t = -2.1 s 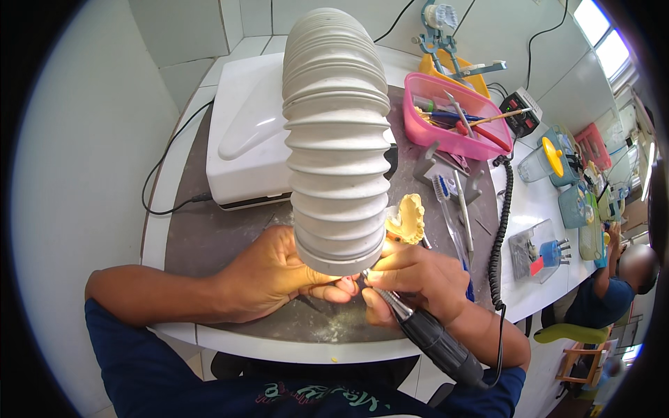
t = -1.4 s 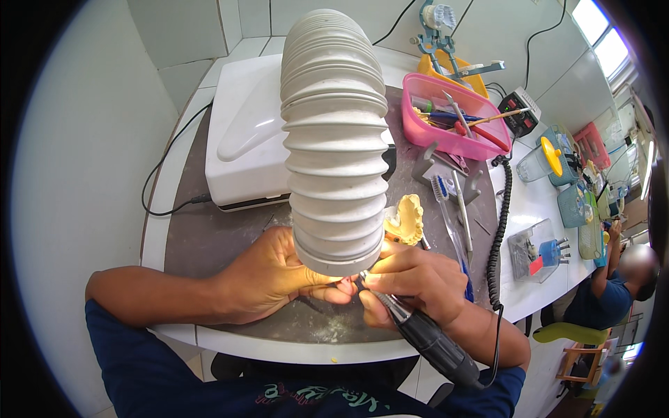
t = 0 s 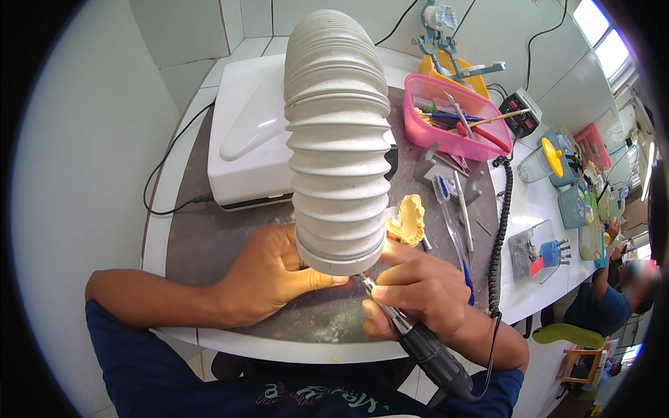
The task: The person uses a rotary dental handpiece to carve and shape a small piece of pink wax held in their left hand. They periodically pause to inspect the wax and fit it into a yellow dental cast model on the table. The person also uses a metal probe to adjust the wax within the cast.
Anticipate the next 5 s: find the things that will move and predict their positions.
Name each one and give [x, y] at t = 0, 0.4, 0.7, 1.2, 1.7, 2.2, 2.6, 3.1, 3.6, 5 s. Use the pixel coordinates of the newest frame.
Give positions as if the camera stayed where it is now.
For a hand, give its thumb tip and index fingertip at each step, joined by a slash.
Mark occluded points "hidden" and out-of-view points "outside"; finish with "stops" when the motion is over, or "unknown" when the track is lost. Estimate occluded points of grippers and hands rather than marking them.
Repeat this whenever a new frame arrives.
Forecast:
black rotary dental handpiece: [426, 349] [427, 343] [428, 344] [425, 343] [424, 340] [533, 296] [494, 340] [486, 417] [489, 337] [463, 321]
small pink wax piece: hidden [354, 279] [356, 281] [355, 281] [354, 280] [337, 268] [325, 258] [311, 247] stops
thin metal dental bur: [353, 276] hidden hidden hidden hidden hidden hidden outside [538, 291] hidden
left hand: [345, 280]/[355, 249] [349, 285]/[360, 256] [348, 282]/[359, 257] [347, 278]/[360, 257] [347, 276]/[359, 256] [334, 276]/[342, 266] [317, 269]/[333, 250] [453, 406]/[491, 379] [482, 360]/[480, 360] [459, 349]/[468, 346]
right hand: [364, 293]/[377, 288] [362, 295]/[376, 289] [361, 297]/[373, 290] [358, 296]/[372, 289] [359, 291]/[374, 284] [478, 290]/[464, 302] [491, 356]/[492, 322] outside/[478, 414] [498, 329]/[501, 311] [507, 225]/[507, 210]

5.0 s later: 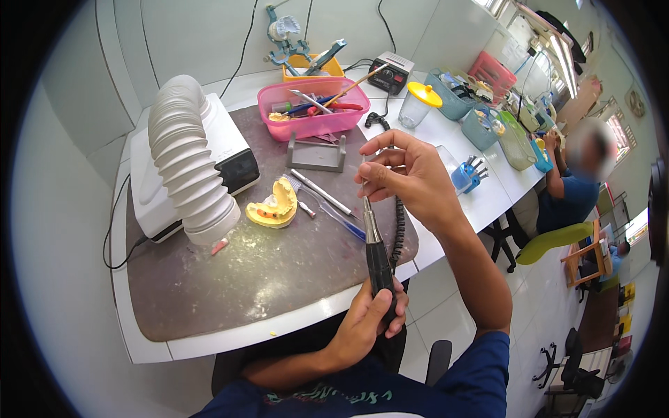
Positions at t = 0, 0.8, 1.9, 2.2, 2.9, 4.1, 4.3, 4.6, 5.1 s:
black rotary dental handpiece: [378, 265] [378, 266] [366, 264] [381, 279] [380, 349] [321, 269] [321, 265] [319, 267] [316, 270]
thin metal dental bur: [365, 192] [366, 193] [333, 177] [334, 199] [337, 413] hidden hidden hidden hidden
left hand: [386, 291]/[401, 287] [385, 289]/[401, 286] [386, 292]/[394, 285] [408, 318]/[413, 297] [368, 317]/[396, 283] [235, 259]/[242, 250] [238, 260]/[245, 253] [238, 261]/[246, 248] [240, 261]/[244, 245]
right hand: [363, 165]/[363, 154] [364, 178]/[362, 174] [356, 260]/[381, 262] [398, 269]/[390, 273] [370, 390]/[354, 388] [260, 258]/[263, 239] [261, 258]/[262, 238] [260, 260]/[261, 242] [259, 262]/[257, 242]

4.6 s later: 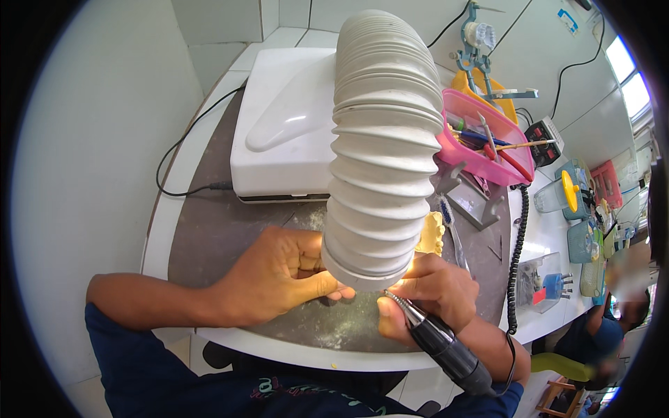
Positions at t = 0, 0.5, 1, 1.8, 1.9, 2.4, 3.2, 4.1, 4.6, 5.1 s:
black rotary dental handpiece: [444, 347] [439, 348] [434, 352] [426, 353] [426, 353] [427, 353] [428, 350] stops
left hand: [346, 280]/[358, 265] [349, 284]/[360, 263] [350, 296]/[360, 269] [352, 290]/[362, 270] [351, 291]/[362, 271] [354, 289]/[363, 274] [354, 289]/[364, 273] [351, 288]/[361, 270] [351, 291]/[359, 272] [350, 294]/[359, 269]
right hand: [376, 296]/[396, 285] [374, 298]/[392, 285] [368, 303]/[388, 290] [362, 308]/[381, 293] [361, 307]/[381, 293] [363, 305]/[380, 292] stops

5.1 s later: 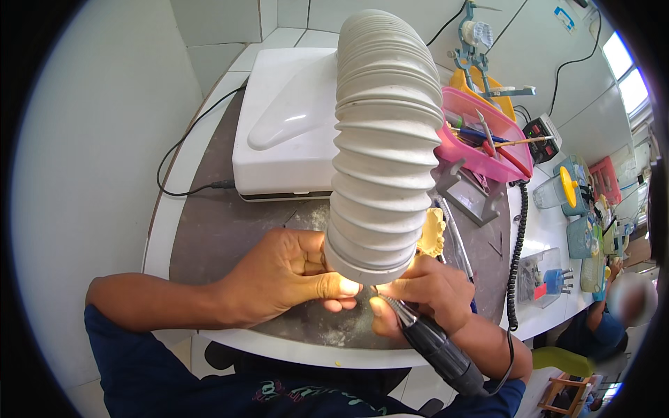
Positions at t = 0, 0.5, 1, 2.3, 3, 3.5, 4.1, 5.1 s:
left hand: [353, 292]/[361, 267] [353, 288]/[361, 267] [353, 287]/[361, 269] [354, 280]/[362, 270] [352, 278]/[359, 270] unknown

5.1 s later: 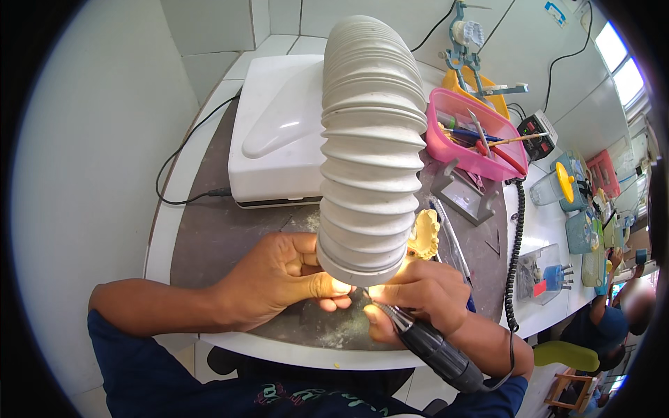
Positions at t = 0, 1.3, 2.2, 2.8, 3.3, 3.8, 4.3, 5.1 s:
left hand: [348, 281]/[358, 271] [347, 280]/[356, 270] [340, 275]/[352, 269] [338, 280]/[351, 273] [340, 279]/[350, 274] [338, 278]/[351, 272] [337, 280]/[352, 271] [339, 279]/[339, 288]
right hand: [365, 302]/[379, 289] [364, 303]/[377, 286] [374, 296]/[389, 279] [372, 299]/[384, 282] [370, 301]/[382, 285] [371, 300]/[381, 284] [372, 297]/[391, 280] [370, 293]/[384, 281]

